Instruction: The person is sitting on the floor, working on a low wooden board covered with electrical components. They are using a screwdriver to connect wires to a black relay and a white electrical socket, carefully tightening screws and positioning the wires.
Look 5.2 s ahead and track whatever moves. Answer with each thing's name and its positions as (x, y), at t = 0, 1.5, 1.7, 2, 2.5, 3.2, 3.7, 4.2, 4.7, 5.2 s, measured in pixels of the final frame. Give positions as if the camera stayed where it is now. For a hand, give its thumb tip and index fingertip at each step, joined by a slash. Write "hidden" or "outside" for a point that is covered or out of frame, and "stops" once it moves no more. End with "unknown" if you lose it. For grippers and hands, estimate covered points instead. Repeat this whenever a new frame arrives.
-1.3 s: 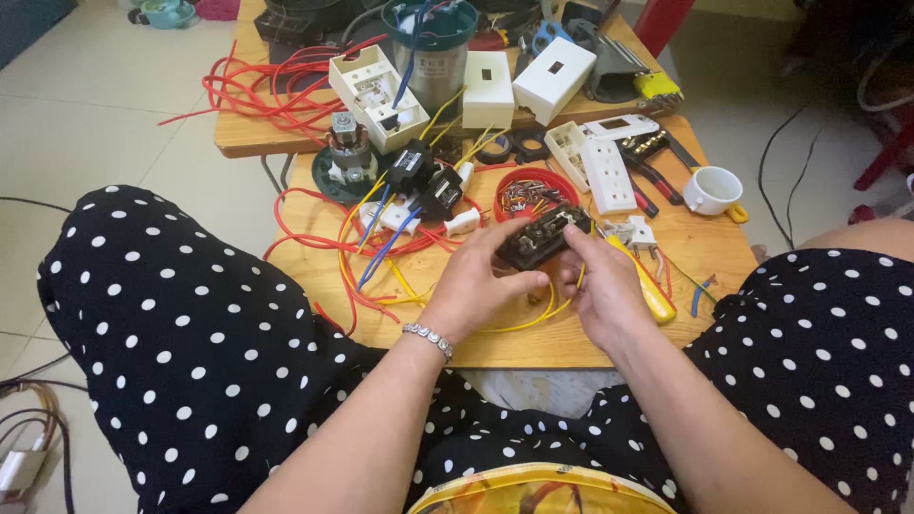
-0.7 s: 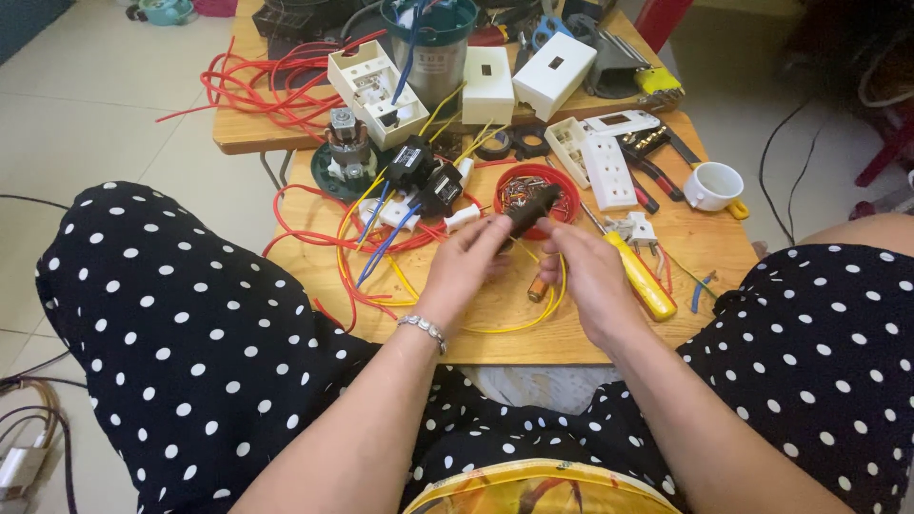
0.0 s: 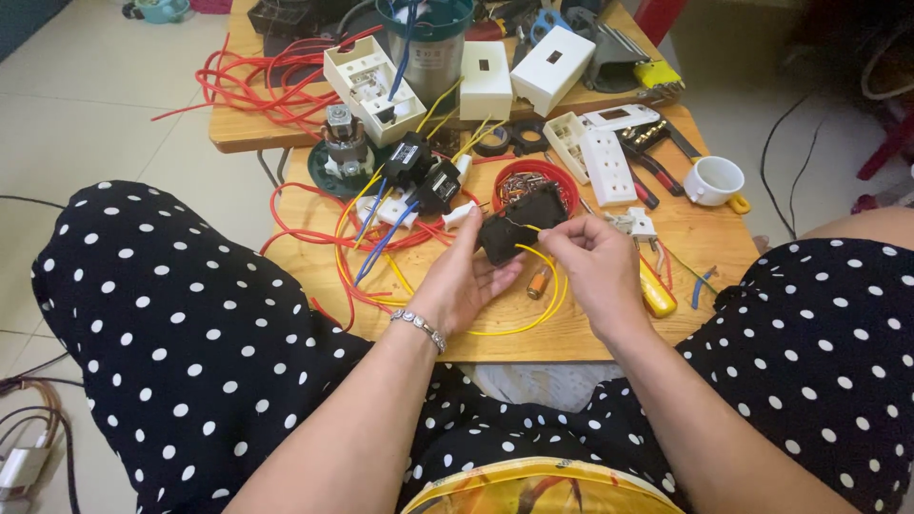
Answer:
yellow wire: (527, 326) (505, 324) (501, 327) (489, 329) (493, 317) stops
left hand: (474, 206)/(501, 232) (508, 225)/(489, 195) (508, 226)/(489, 197) (501, 226)/(484, 189) (519, 245)/(506, 192) (509, 243)/(503, 189) (507, 246)/(503, 190) (503, 239)/(494, 185) (515, 246)/(508, 187) (524, 254)/(525, 192)
right hand: (539, 238)/(547, 239) (525, 268)/(526, 261) (521, 267)/(523, 257) (504, 267)/(509, 260) (524, 245)/(531, 223) (536, 247)/(533, 252) (536, 240)/(536, 241) (546, 246)/(546, 240) (543, 244)/(542, 239) (555, 233)/(553, 227)

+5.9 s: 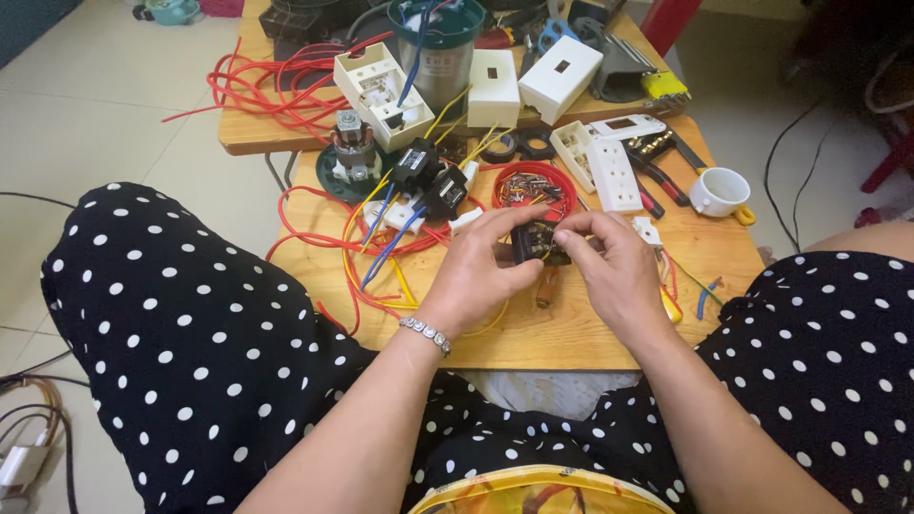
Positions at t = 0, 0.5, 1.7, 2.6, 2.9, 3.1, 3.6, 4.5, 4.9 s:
black electrical switch block: (538, 241) (536, 235) (542, 230) (534, 227) (534, 228) (535, 228) (530, 233) (521, 231) (520, 229)
yellow wire: (497, 318) (501, 320) (514, 326) (512, 313) (513, 313) (514, 314) (517, 313) (510, 308) (510, 301)
left hand: (536, 266)/(543, 206) (537, 260)/(534, 197) (515, 232)/(505, 180) (522, 238)/(507, 215) (513, 239)/(506, 219) (509, 238)/(502, 225) (500, 233)/(498, 231) (489, 238)/(494, 244) (489, 236)/(488, 250)
right hand: (561, 237)/(557, 233) (563, 241)/(567, 238) (600, 206)/(592, 210) (541, 238)/(550, 220) (543, 240)/(553, 220) (542, 241)/(552, 220) (536, 245)/(552, 223) (528, 255)/(548, 221) (528, 257)/(548, 215)

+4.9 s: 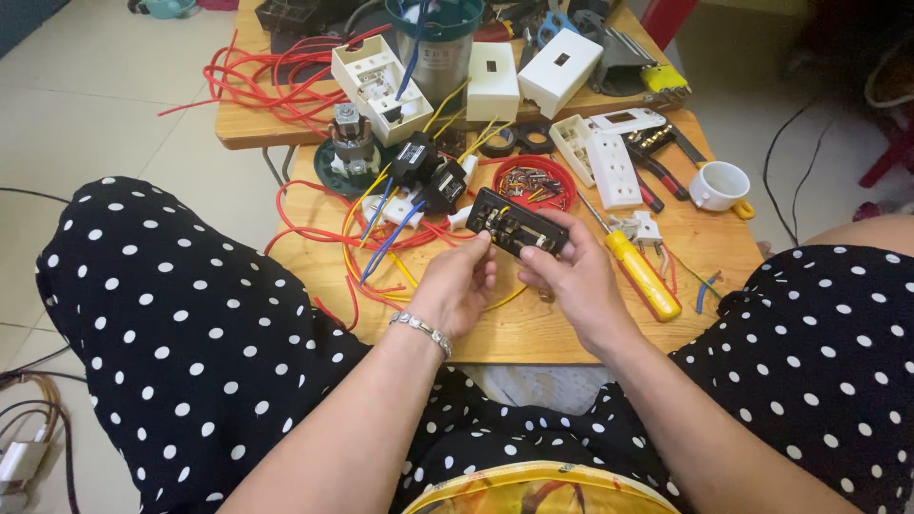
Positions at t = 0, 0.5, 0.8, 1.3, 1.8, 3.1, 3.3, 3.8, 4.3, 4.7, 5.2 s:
black electrical switch block: (517, 226) (520, 213) (517, 210) (474, 182) (484, 194) (479, 192) (482, 194) (485, 196) (487, 198) (492, 201) (495, 208)
yellow wire: (507, 298) (404, 271) (503, 291) (482, 278) (484, 278) (481, 277) (481, 277) (482, 272) (487, 265) (489, 261) (490, 180)
thin orange screwdriver: (547, 296) (547, 296) (547, 296) (555, 263) (563, 247) (528, 248) (528, 248) (539, 260) (533, 251) (542, 263) (532, 257)
left hand: (486, 233)/(486, 247) (489, 224)/(493, 236) (495, 213)/(492, 216) (467, 205)/(466, 192) (478, 215)/(473, 198) (477, 213)/(473, 188) (478, 215)/(475, 190) (484, 213)/(481, 190) (487, 219)/(489, 193) (489, 224)/(491, 196) (493, 230)/(499, 201)
right hand: (525, 254)/(545, 212) (531, 240)/(546, 198) (529, 239)/(545, 202) (539, 258)/(568, 259) (543, 262)/(548, 255) (540, 267)/(531, 258) (539, 268)/(530, 259) (550, 254)/(524, 262) (548, 265)/(539, 264) (551, 259)/(538, 268) (536, 274)/(533, 258)

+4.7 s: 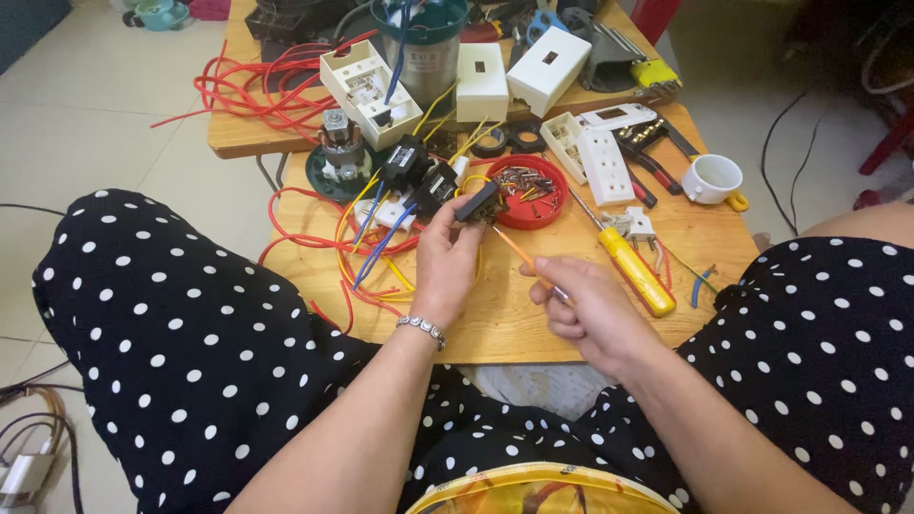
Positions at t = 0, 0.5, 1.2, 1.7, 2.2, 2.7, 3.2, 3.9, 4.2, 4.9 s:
black electrical switch block: (481, 203) (484, 209) (488, 211) (493, 212) (490, 211) (489, 209) (492, 214) (499, 215) stops
yellow wire: (480, 263) (478, 182) (481, 183) (486, 184) (481, 185) (481, 184) (484, 187) (496, 189) stops
thin orange screwdriver: (531, 264) (522, 258) (528, 269) (523, 262) (532, 283) (516, 256) (515, 256) (519, 256) (520, 255) (549, 299)
left hand: (478, 225)/(480, 198) (483, 231)/(487, 203) (486, 230)/(491, 206) (488, 233)/(492, 208) (486, 228)/(487, 209) (485, 226)/(485, 207) (487, 232)/(486, 210) (495, 238)/(498, 216) stops
right hand: (540, 260)/(528, 269) (527, 275)/(524, 259) (535, 266)/(517, 264) (532, 276)/(525, 266) (533, 267)/(510, 266) (528, 271)/(516, 264) (526, 270)/(515, 272) (523, 265)/(513, 275) (529, 264)/(516, 275) (529, 260)/(510, 267)

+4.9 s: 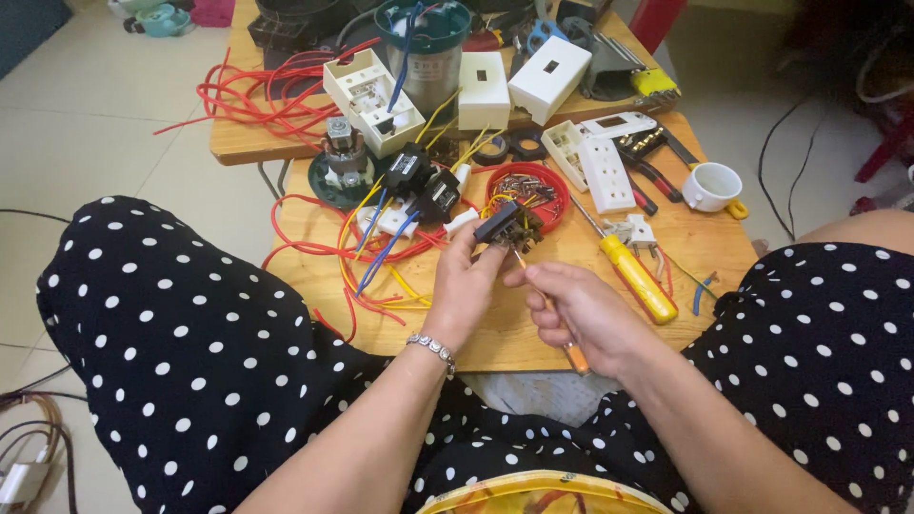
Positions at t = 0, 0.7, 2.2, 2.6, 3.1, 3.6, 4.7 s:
thin orange screwdriver: (551, 308) (536, 295) (552, 312) (558, 312) (524, 258) (566, 322) (564, 320)

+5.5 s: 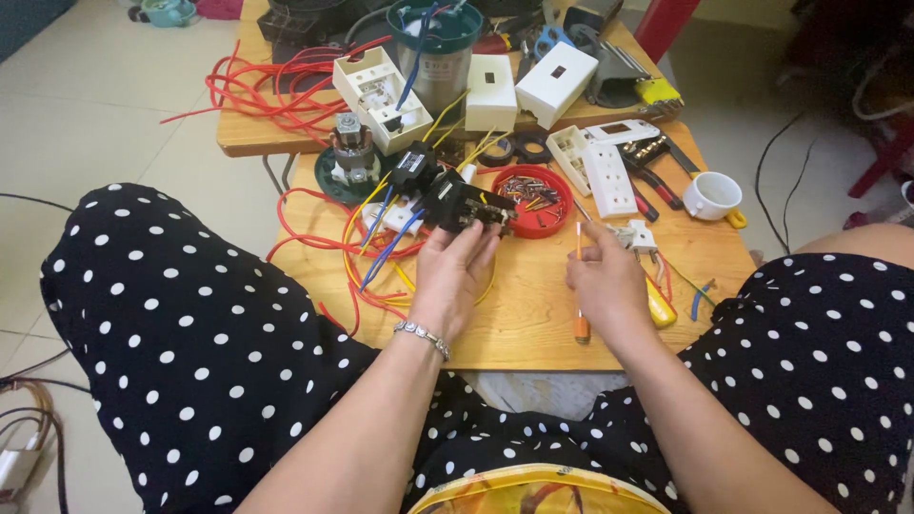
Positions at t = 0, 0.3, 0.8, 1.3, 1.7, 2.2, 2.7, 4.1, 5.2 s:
black electrical switch block: (470, 207) (473, 209) (504, 230) (509, 227) (553, 236) (553, 212) (545, 224) (522, 237) (508, 237)
yellow wire: (488, 286) (489, 284) (501, 304) (502, 304) (523, 308) (535, 249) (473, 224) (409, 292) (404, 288)
thin orange screwdriver: (580, 293) (568, 250) (588, 316) (588, 316) (588, 316) (588, 316) (588, 316) (588, 316) hidden
left hand: (480, 224)/(470, 214) (483, 226)/(476, 217) (481, 224)/(485, 231) (487, 221)/(492, 224) (524, 260)/(520, 257) (532, 262)/(553, 271) (499, 266)/(497, 233) (503, 230)/(512, 235) (490, 224)/(489, 218)
right hand: (572, 268)/(585, 229) (567, 267)/(578, 228) (552, 230)/(550, 231) (552, 228)/(543, 231) (598, 205)/(582, 210) (595, 210)/(580, 212) (591, 218)/(574, 204) (557, 238)/(548, 214) (542, 250)/(533, 221)

